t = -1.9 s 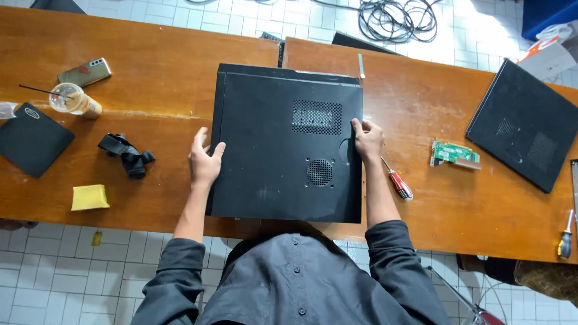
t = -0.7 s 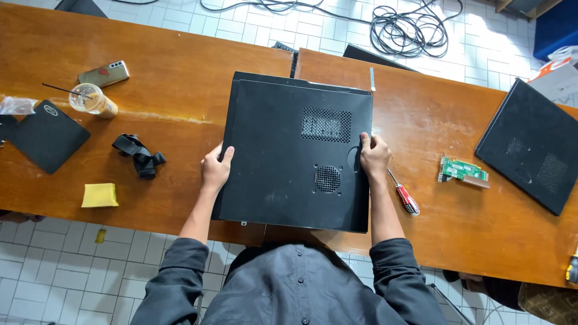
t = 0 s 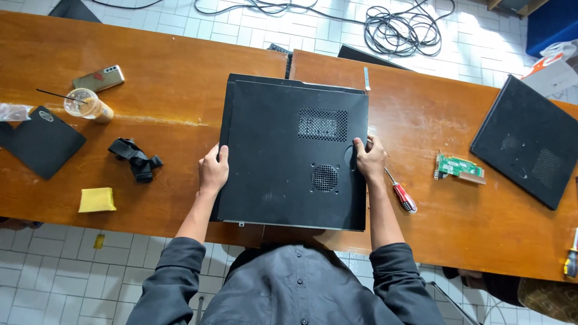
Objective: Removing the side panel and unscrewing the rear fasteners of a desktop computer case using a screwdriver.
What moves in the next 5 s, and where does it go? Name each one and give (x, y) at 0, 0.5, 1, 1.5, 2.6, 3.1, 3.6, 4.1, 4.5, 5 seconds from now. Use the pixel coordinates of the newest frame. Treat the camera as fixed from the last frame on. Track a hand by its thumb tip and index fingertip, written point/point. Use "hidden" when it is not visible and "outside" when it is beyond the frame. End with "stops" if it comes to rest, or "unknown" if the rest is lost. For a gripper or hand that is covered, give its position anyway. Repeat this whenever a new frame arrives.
black vented side panel: (296, 154) (297, 154) (295, 156) (297, 157) (296, 158) (297, 156) (296, 154) (306, 167) (327, 169) (311, 149)
black desktop computer case: (293, 152) (293, 152) (291, 154) (293, 155) (292, 156) (293, 155) (290, 153) (288, 155) (259, 123) (227, 172)
left hand: (223, 147)/(221, 144) (227, 148)/(222, 143) (225, 147)/(221, 143) (228, 148)/(222, 144) (226, 147)/(222, 143) (227, 148)/(222, 143) (227, 147)/(221, 143) (231, 148)/(223, 143) (225, 149)/(221, 145) (247, 170)/(243, 163)
right hand: (357, 138)/(365, 136) (355, 135)/(364, 129) (355, 136)/(363, 134) (356, 138)/(363, 135) (355, 138)/(363, 136) (357, 138)/(364, 137) (355, 139)/(365, 139) (371, 149)/(373, 145) (398, 181)/(398, 177) (355, 201)/(359, 190)

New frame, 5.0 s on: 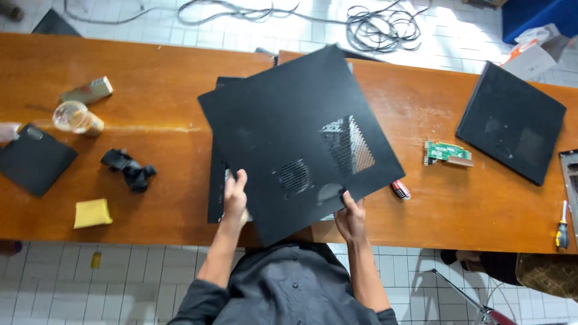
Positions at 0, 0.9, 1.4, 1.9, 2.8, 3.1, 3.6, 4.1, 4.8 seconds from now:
black vented side panel: (300, 143) (287, 158) (288, 158) (289, 155) (288, 155) (286, 154) (289, 153) (290, 151) (288, 148)
black desktop computer case: (219, 172) (284, 153) (285, 154) (284, 151) (284, 152) (283, 151) stops
left hand: (239, 168)/(235, 162) (221, 161)/(216, 156) (227, 161)/(219, 151) (225, 159)/(214, 152) (221, 162)/(212, 150) (221, 160)/(212, 149) (225, 176)/(215, 160) (234, 186)/(215, 161) (226, 198)/(213, 179)
right hand: (347, 190)/(349, 178) (352, 184)/(354, 193) (351, 183)/(356, 189) (361, 180)/(361, 182) (351, 176)/(352, 168) (350, 175)/(352, 169) (351, 181)/(351, 172) (352, 185)/(354, 173) (355, 193)/(357, 183)

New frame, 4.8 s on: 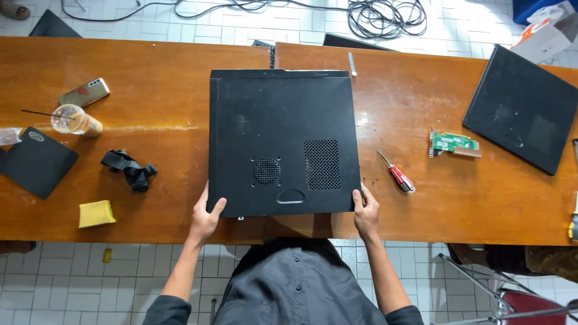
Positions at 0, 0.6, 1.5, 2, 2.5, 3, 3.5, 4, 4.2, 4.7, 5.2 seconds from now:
black vented side panel: (285, 145) (284, 138) (286, 125) (293, 120) (293, 96) (298, 97) stops
black desktop computer case: (282, 144) (280, 137) (281, 124) (287, 120) (286, 98) (291, 97) stops
left hand: (224, 199)/(211, 179) (234, 211)/(208, 180) (234, 198)/(211, 169) (234, 185)/(211, 161) (239, 157)/(214, 137) (234, 154)/(215, 140) (234, 152)/(214, 141) (236, 152)/(219, 141) stops
right hand: (356, 190)/(358, 179) (350, 196)/(359, 180) (349, 184)/(360, 168) (347, 179)/(357, 167) (350, 149)/(358, 140) (394, 166)/(395, 163) (375, 178)/(376, 177) (365, 165)/(365, 163) (368, 165)/(367, 163) (362, 183)/(362, 181) (361, 183)/(362, 182)

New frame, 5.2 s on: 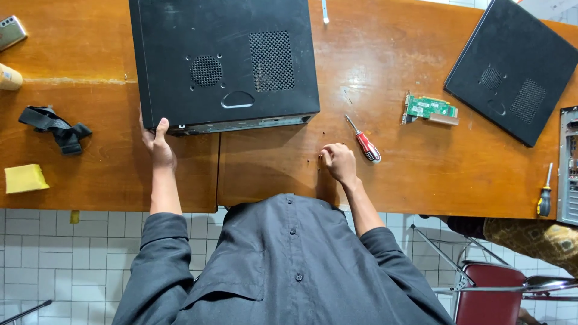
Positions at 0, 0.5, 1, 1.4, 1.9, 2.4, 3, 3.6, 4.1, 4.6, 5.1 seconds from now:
red-handled screwdriver: (364, 143) (364, 143) (364, 143) (364, 139) (368, 150) (314, 184) (314, 182) (303, 179) (304, 170) (308, 161) (308, 160)
small black screw: hidden (298, 177) (286, 174) (282, 174) (288, 163) (285, 159) (289, 157) (287, 145) (302, 126) (306, 118) (306, 118)
left hand: (165, 115)/(144, 102) (270, 169)/(272, 171) (286, 176)/(286, 176) (280, 171)/(283, 171) (285, 164)/(289, 162) (283, 153)/(288, 154) (285, 153)/(290, 154) (284, 143)/(292, 142) (303, 127)/(306, 127) (307, 119)/(310, 117) (306, 118)/(309, 117)
right hand: (323, 151)/(323, 151) (299, 177)/(299, 174) (289, 180)/(286, 167) (360, 153)/(371, 142) (363, 158)/(369, 155) (316, 195)/(318, 186) (314, 193)/(318, 183) (305, 190)/(308, 185) (299, 184)/(309, 175) (303, 176)/(313, 166) (305, 173)/(310, 165)

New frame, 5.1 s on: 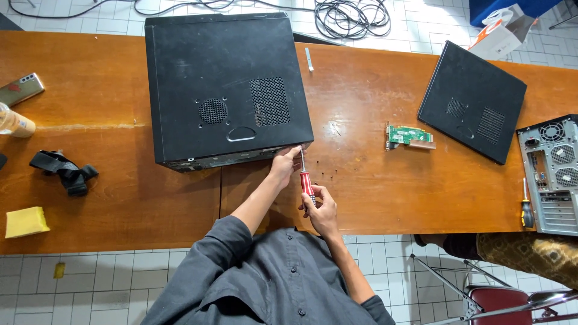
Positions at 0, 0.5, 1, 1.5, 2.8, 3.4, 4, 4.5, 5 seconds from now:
left hand: (301, 147)/(303, 146) (306, 154)/(310, 151) (307, 154)/(302, 153) (303, 159)/(308, 156) (308, 167)/(312, 164) (309, 166)/(312, 165) (308, 172)/(304, 170) (309, 173)/(306, 170) (308, 174)/(309, 169)
right hand: (304, 194)/(308, 187) (313, 191)/(305, 186) (298, 204)/(312, 195) (307, 195)/(297, 196) (308, 195)/(301, 195) (307, 194)/(308, 192) (303, 198)/(306, 197) (299, 201)/(310, 194) (310, 190)/(308, 188)

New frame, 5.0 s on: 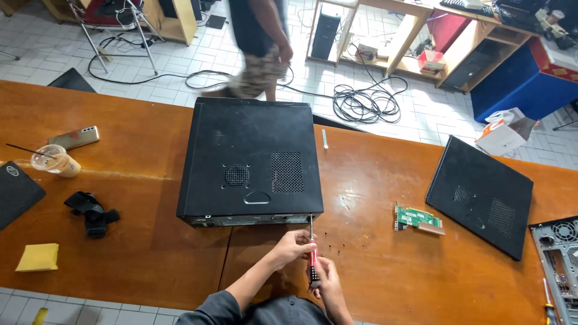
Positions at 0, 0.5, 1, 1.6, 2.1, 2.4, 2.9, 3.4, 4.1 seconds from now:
left hand: (316, 245)/(317, 240) (316, 240)/(317, 237) (310, 240)/(319, 234) (312, 240)/(319, 236) (317, 240)/(318, 236) (313, 237)/(317, 238) (313, 227)/(319, 227) (316, 226)/(315, 229) (314, 224)/(314, 222)

